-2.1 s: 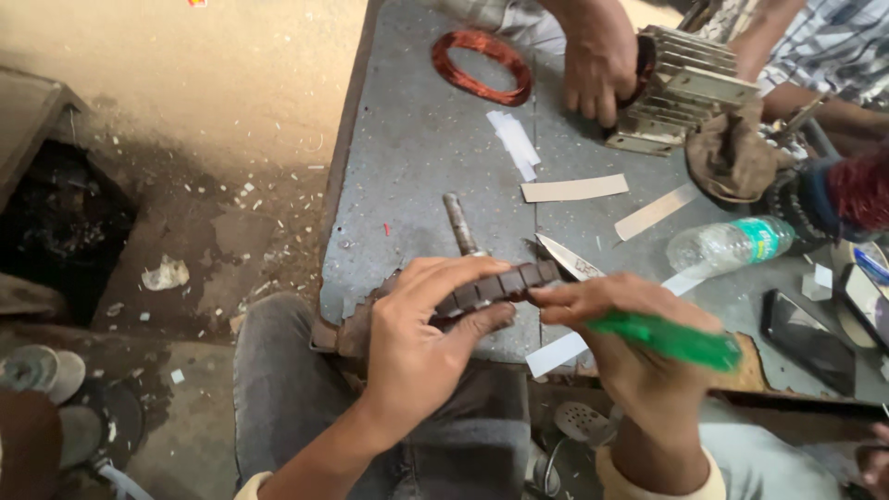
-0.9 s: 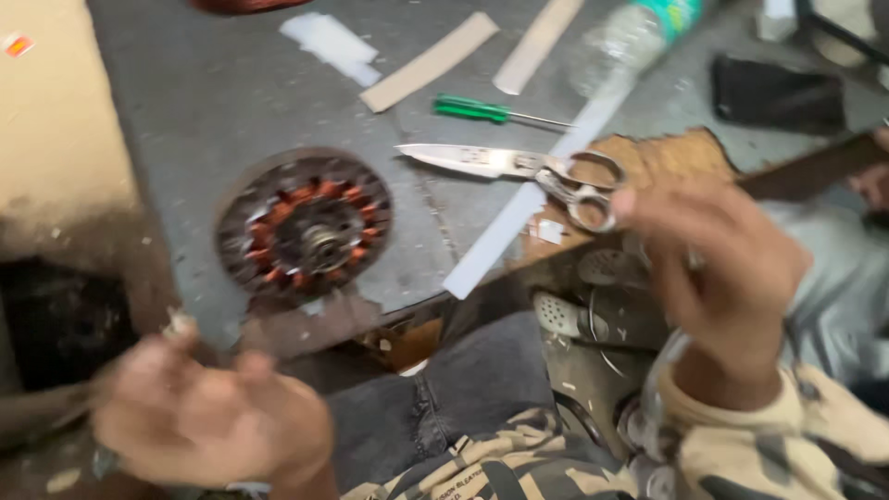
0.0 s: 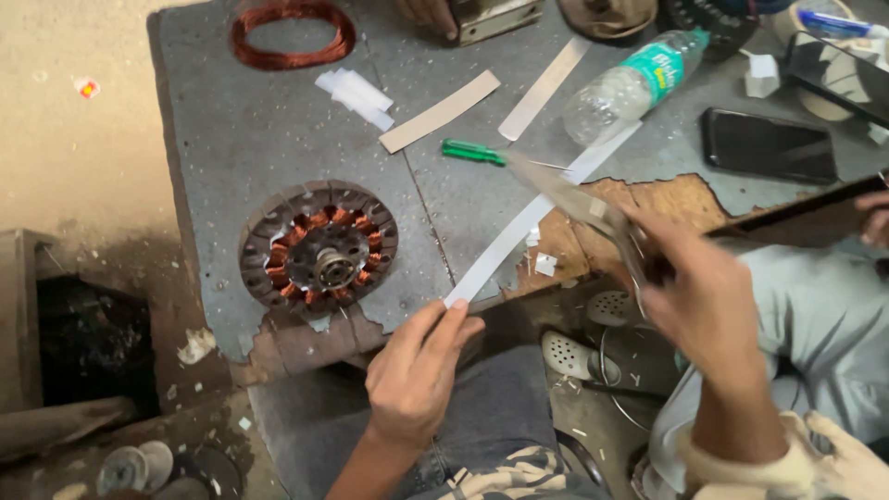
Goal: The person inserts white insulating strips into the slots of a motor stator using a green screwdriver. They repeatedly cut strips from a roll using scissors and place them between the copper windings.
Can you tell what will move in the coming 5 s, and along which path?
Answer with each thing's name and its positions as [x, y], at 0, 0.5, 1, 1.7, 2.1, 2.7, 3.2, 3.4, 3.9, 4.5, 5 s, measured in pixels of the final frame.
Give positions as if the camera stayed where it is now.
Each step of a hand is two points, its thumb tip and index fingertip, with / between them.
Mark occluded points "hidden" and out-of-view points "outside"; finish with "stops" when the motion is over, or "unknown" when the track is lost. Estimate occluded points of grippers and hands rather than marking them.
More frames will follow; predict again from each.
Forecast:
large metal scissors: [600, 214] [531, 381] [529, 352] [535, 339] [525, 351] [534, 346] [535, 345] [542, 299] [540, 189] [526, 185] [526, 185]
long white insulating strip: [542, 206] [549, 199] [551, 200] [533, 202] [521, 207] stops
small white insulation piece: hidden hidden hidden [444, 285] [456, 291] [460, 295] [451, 304] [430, 310] [420, 336] [466, 336] [495, 278]
left hand: [468, 316]/[454, 299] [464, 299]/[456, 273] [467, 289]/[452, 256] [452, 293]/[444, 257] [458, 300]/[446, 264] [462, 305]/[448, 266] [455, 312]/[441, 271] [433, 325]/[429, 297] [415, 331]/[412, 312] [457, 344]/[444, 318] [323, 235]/[306, 203]
right hand: [614, 275]/[634, 210] [534, 458]/[515, 362] [522, 421]/[510, 344] [542, 407]/[525, 359] [518, 418]/[511, 341] [523, 404]/[519, 346] [519, 403]/[517, 337] [543, 373]/[543, 283] [562, 252]/[533, 169] [481, 338]/[476, 325] [501, 288]/[503, 263]

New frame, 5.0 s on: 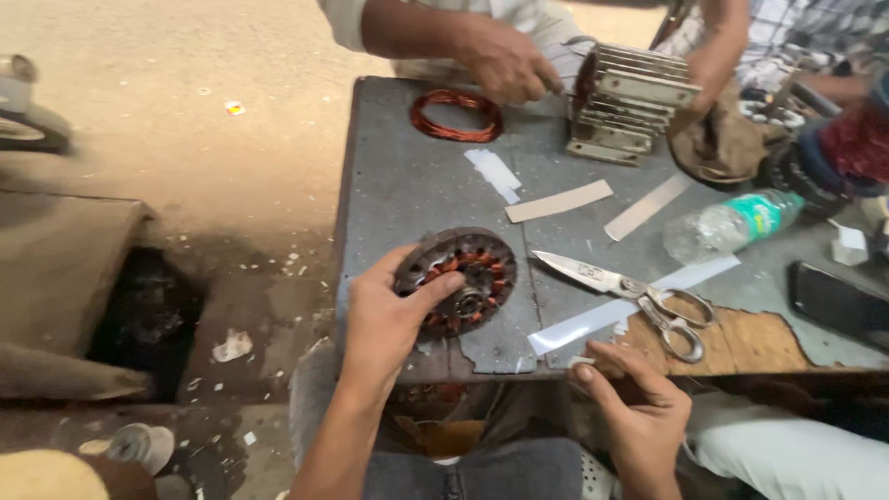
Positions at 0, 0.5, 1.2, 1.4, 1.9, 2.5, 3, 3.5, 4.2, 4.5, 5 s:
round motor stator with copper windings and shaft: [456, 282] [484, 351] [485, 340] [486, 338] [489, 340] [494, 336] [499, 338] [502, 331] [503, 330] [505, 332] [499, 336]
small white insulation piece: [579, 362] [535, 384] [537, 378] [530, 374] [524, 364] [522, 357] [529, 359] [531, 352] hidden hidden hidden
left hand: [462, 279]/[448, 250] [493, 388]/[484, 328] [496, 371]/[482, 315] [499, 373]/[486, 315] [502, 375]/[490, 319] [503, 367]/[496, 314] [503, 366]/[500, 315] [507, 362]/[504, 310] [501, 362]/[505, 307] [509, 365]/[509, 309] [502, 366]/[497, 314]
right hand: [584, 374]/[591, 351] [540, 391]/[555, 380] [536, 381]/[551, 380] [523, 382]/[532, 384] [531, 362]/[530, 362] [523, 372]/[518, 357] [528, 373]/[518, 356] [539, 378]/[521, 346] [573, 370]/[533, 340] [570, 370]/[536, 342] [546, 369]/[537, 339]

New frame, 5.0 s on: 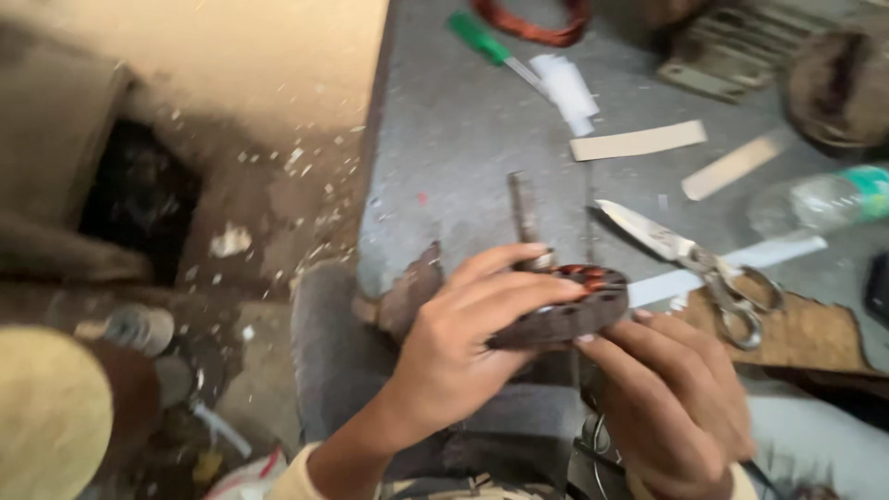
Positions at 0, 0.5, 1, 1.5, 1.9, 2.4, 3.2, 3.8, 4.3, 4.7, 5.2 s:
round motor stator with copper windings and shaft: [556, 308] [537, 343] [542, 342] [544, 337] [544, 345] [545, 290] [535, 302] [539, 278] [534, 283] [532, 285] [534, 254]
left hand: [554, 343]/[564, 288] [546, 375]/[541, 324] [551, 381]/[548, 338] [563, 381]/[545, 305] [555, 375]/[546, 327] [555, 324]/[512, 233] [545, 334]/[544, 282] [533, 312]/[531, 298] [525, 300]/[528, 299] [526, 303]/[534, 304] [523, 275]/[528, 265]
right hand: [603, 353]/[609, 325] [558, 357]/[585, 334] [571, 363]/[587, 344] [562, 356]/[587, 315] [576, 353]/[593, 332] [586, 317]/[648, 271] [579, 310]/[587, 309] [567, 290]/[581, 287] [565, 297]/[578, 298] [575, 302]/[582, 298] [572, 279]/[580, 263]

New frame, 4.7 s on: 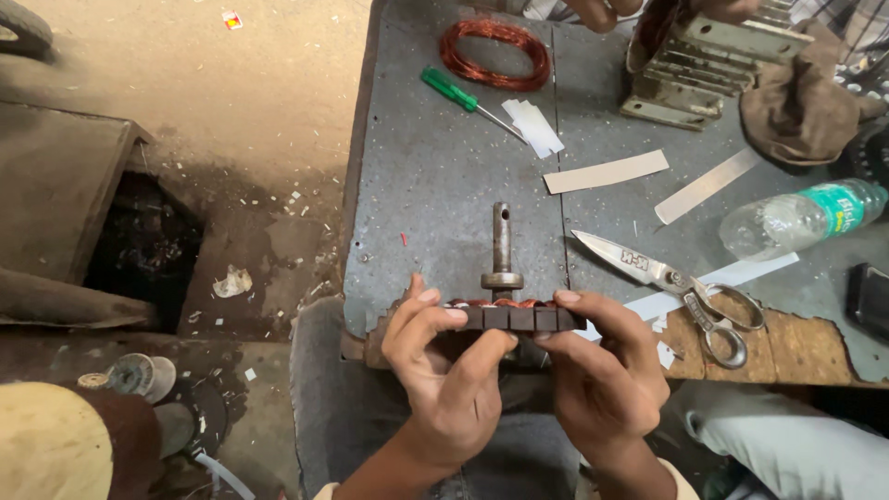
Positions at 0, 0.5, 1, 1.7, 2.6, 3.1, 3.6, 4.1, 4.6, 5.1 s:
round motor stator with copper windings and shaft: [506, 318] [504, 287] [503, 277] stops
large metal scissors: [674, 281] [674, 281] [675, 288] [669, 291] [660, 487] [579, 479] [587, 454] [594, 440] [600, 443] [590, 453]
long white insulating strip: [678, 296] [678, 296] [678, 296] [658, 314] [714, 333] [698, 324] [684, 312] [669, 301] stops
left hand: [504, 335]/[508, 336] [498, 308]/[500, 298] [495, 262]/[487, 247] [539, 387]/[551, 335] [611, 391]/[609, 357] [584, 376]/[579, 354] [593, 372]/[580, 332] [597, 366]/[591, 337] [590, 376]/[583, 324] [595, 384]/[586, 334]
right hand: [551, 332]/[554, 328] [546, 309]/[548, 294] [743, 374]/[737, 329] [731, 360]/[714, 296] outside/[637, 461] outside/[562, 438] outside/[563, 446] [563, 495]/[571, 467] outside/[575, 449] [560, 499]/[573, 436]

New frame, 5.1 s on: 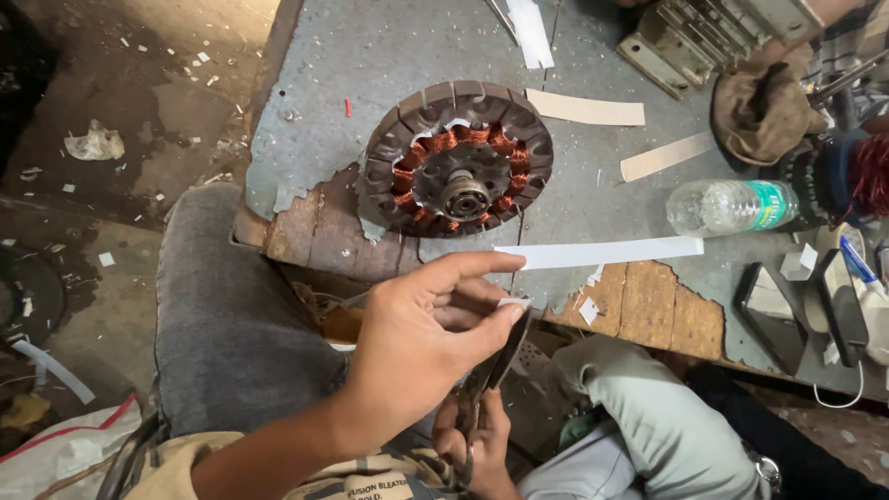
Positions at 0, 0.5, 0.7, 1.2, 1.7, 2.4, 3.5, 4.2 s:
round motor stator with copper windings and shaft: [457, 161] [457, 161] [457, 161] [457, 161] [457, 161] [451, 177] [470, 230] [486, 226]
large metal scissors: [476, 389] [528, 371] [612, 328] [617, 245] [616, 254] stops
small white insulation piece: [513, 303] [501, 304] [480, 315] [472, 309] [465, 334] [541, 301] [489, 284] [511, 272]
left hand: [512, 318]/[516, 265] [503, 317]/[509, 267] [483, 324]/[502, 291] [457, 319]/[463, 303] [453, 333]/[451, 304] [455, 201]/[457, 142] [461, 287]/[486, 218] [479, 275]/[500, 217]
right hand: [437, 428]/[463, 371] [481, 415]/[492, 389] [563, 372]/[619, 305] [634, 297]/[639, 239] [467, 344]/[506, 325] [542, 308]/[569, 299] [480, 300]/[496, 285] [503, 302]/[512, 263]

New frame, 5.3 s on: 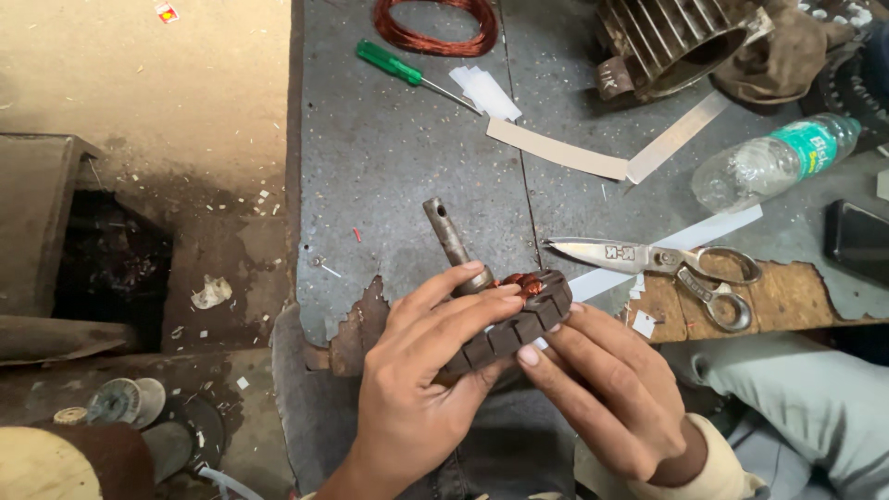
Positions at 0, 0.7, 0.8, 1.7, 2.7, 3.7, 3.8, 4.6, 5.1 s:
round motor stator with copper windings and shaft: [503, 324] [497, 322] [498, 320] [503, 337] [470, 293] [476, 264] [467, 265] [445, 295] [482, 295]
green-handled screwdriver: [418, 79] [418, 79] [418, 79] [418, 79] [418, 79] [418, 79] [418, 79] [438, 78] [707, 306]
small white insulation piece: [540, 343] [535, 337] [535, 337] [530, 367] [550, 355] hidden hidden hidden hidden
left hand: [508, 356]/[506, 299] [504, 355]/[500, 295] [507, 353]/[503, 293] [514, 368]/[511, 310] [489, 325]/[466, 269] [521, 310]/[432, 236] [492, 293]/[422, 235] [469, 321]/[404, 257] [505, 334]/[471, 262]
right hand: [546, 352]/[536, 338] [546, 352]/[531, 333] [555, 357]/[535, 335] [571, 402]/[547, 355] [557, 350]/[574, 348] [543, 240]/[523, 206] [553, 171]/[539, 158] [452, 99]/[463, 88] [638, 304]/[693, 267]

